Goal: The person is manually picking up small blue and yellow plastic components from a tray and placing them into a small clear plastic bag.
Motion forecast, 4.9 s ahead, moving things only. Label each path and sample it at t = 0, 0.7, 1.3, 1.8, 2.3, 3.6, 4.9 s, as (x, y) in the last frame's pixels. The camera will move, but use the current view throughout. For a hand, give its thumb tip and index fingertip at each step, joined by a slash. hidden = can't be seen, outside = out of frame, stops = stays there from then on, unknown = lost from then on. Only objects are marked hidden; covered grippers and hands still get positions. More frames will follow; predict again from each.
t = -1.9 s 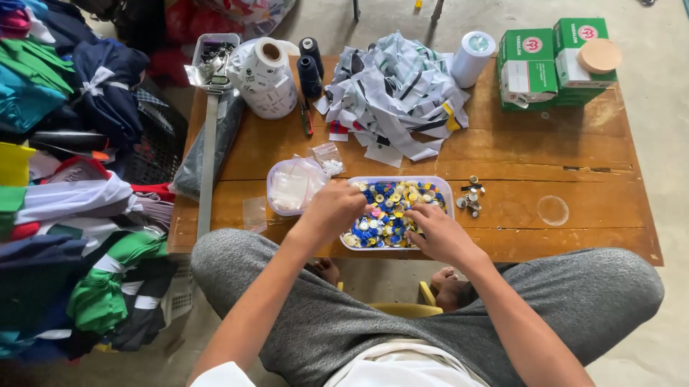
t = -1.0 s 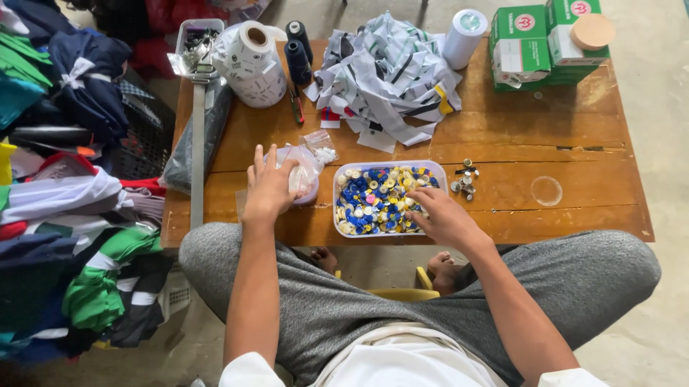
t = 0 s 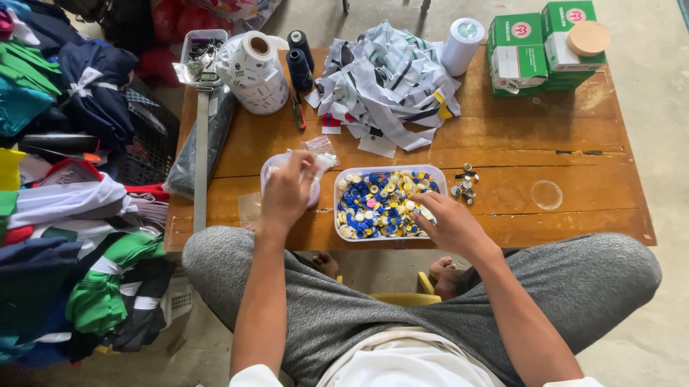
small clear plastic bag: (314, 167) (390, 216) (391, 221) (388, 214) (385, 207) (383, 220) (382, 212)
left hand: (320, 170)/(315, 165) (390, 209)/(405, 189) (389, 205)/(406, 191) (401, 225)/(402, 188) (393, 216)/(396, 189) (395, 226)/(402, 203) (394, 220)/(400, 199)
right hand: (417, 217)/(407, 198) (400, 219)/(397, 206) (399, 223)/(396, 213) (403, 213)/(400, 204) (401, 213)/(397, 201) (400, 226)/(388, 209) (402, 223)/(385, 203)

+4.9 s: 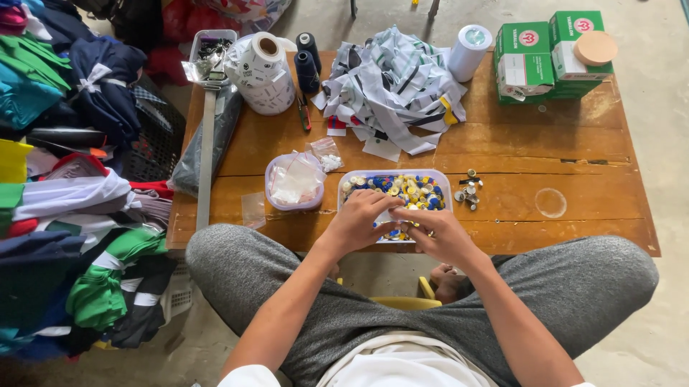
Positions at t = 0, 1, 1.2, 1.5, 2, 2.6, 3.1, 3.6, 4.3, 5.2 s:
small clear plastic bag: (385, 216) (361, 186) (365, 187) (368, 189) (373, 194) (375, 198) (378, 207) (383, 204) (382, 202) (386, 208)
left hand: (397, 224)/(404, 203) (378, 193)/(370, 166) (380, 197)/(373, 168) (381, 199)/(376, 169) (388, 204)/(383, 175) (388, 207)/(386, 179) (390, 217)/(389, 190) (392, 214)/(391, 188) (390, 211)/(386, 187) (397, 217)/(392, 193)
right hand: (406, 228)/(389, 207) (397, 206)/(390, 193) (382, 196)/(384, 193) (382, 206)/(382, 206) (414, 196)/(406, 183) (409, 203)/(404, 185) (420, 208)/(413, 201) (411, 196)/(404, 186) (415, 191)/(412, 182) (399, 202)/(399, 193)

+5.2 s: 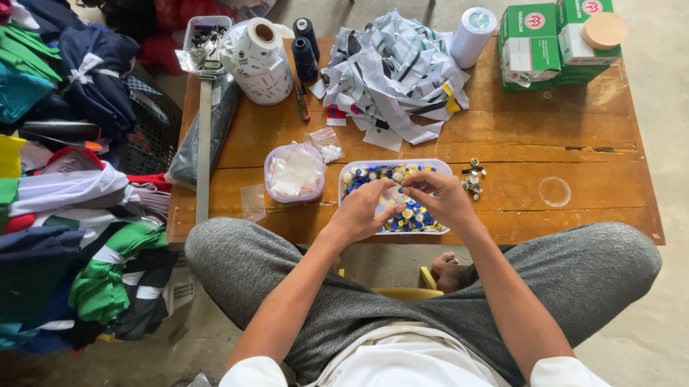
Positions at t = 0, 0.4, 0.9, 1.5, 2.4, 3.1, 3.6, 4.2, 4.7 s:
right hand: (404, 193)/(404, 183) (410, 178)/(409, 165) (389, 201)/(384, 194) (406, 194)/(402, 183) (417, 182)/(412, 173) (414, 193)/(409, 185) (415, 189)/(410, 181) (413, 191)/(412, 184) (420, 174)/(418, 171)

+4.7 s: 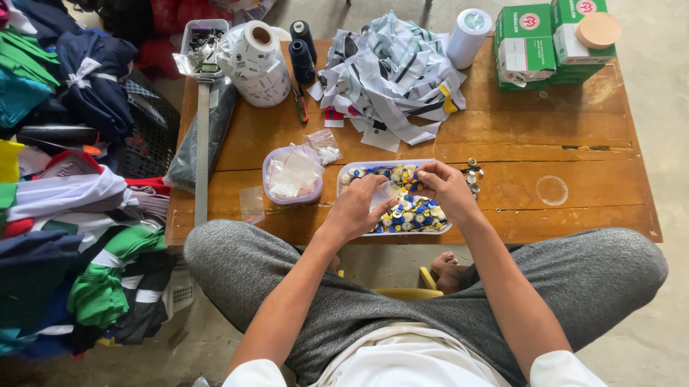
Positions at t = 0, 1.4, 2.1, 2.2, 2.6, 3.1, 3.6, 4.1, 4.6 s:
small clear plastic bag: (382, 195) (385, 200) (386, 197) (385, 197) (384, 199) (380, 194) (375, 182) (379, 186) (380, 189)
left hand: (394, 201)/(388, 181) (397, 205)/(391, 184) (398, 204)/(388, 183) (394, 204)/(388, 183) (395, 206)/(388, 184) (392, 201)/(386, 181) (388, 188)/(376, 173) (389, 190)/(380, 177) (392, 192)/(384, 177)
right hand: (418, 173)/(415, 170) (399, 189)/(393, 181) (258, 364)/(257, 360) unknown

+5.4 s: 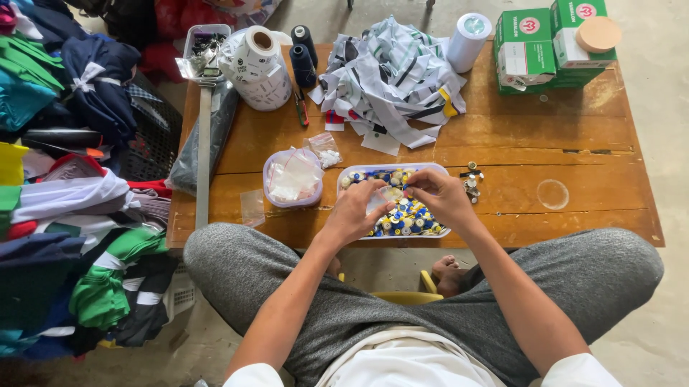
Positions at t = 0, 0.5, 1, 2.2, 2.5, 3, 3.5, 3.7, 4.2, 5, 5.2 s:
small clear plastic bag: (380, 200) (383, 202) (383, 196) (380, 195) (382, 196) (383, 199) (383, 201) (384, 203) (387, 202) (393, 194) (395, 196)
right hand: (406, 193)/(407, 182) (402, 197)/(398, 187) (398, 195)/(392, 186) (413, 183)/(403, 177) (408, 194)/(400, 185) (409, 199)/(404, 193) (405, 192)/(401, 183) (402, 194)/(403, 186) (400, 194)/(394, 188) (409, 197)/(407, 190) (406, 200)/(407, 193)

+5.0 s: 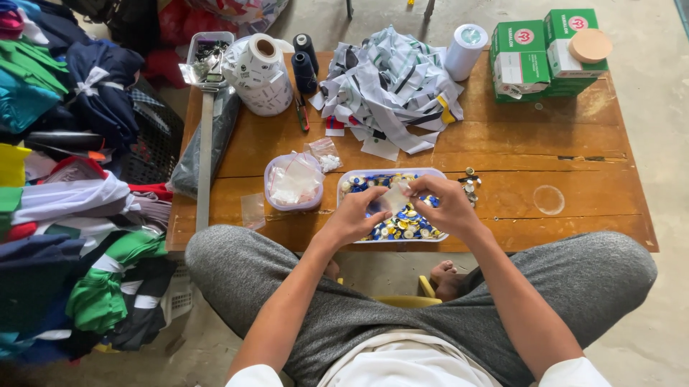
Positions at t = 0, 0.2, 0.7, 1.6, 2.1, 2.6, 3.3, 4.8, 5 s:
small clear plastic bag: (394, 198) (396, 199) (399, 197) (384, 202) (381, 196) (382, 199) (379, 199) (385, 206) (385, 207)
left hand: (390, 215)/(390, 193) (393, 216)/(393, 201) (393, 210)/(397, 202) (398, 210)/(391, 186) (395, 204)/(387, 178) (394, 206)/(388, 183) (391, 208)/(385, 184) (396, 212)/(388, 191) (399, 214)/(389, 191)
right hand: (409, 201)/(407, 194) (406, 204)/(408, 196) (412, 198)/(412, 192) (402, 201)/(394, 187) (388, 218)/(390, 207) (395, 214)/(397, 212) (410, 189)/(401, 182) (410, 205)/(406, 201) (409, 197)/(406, 190)

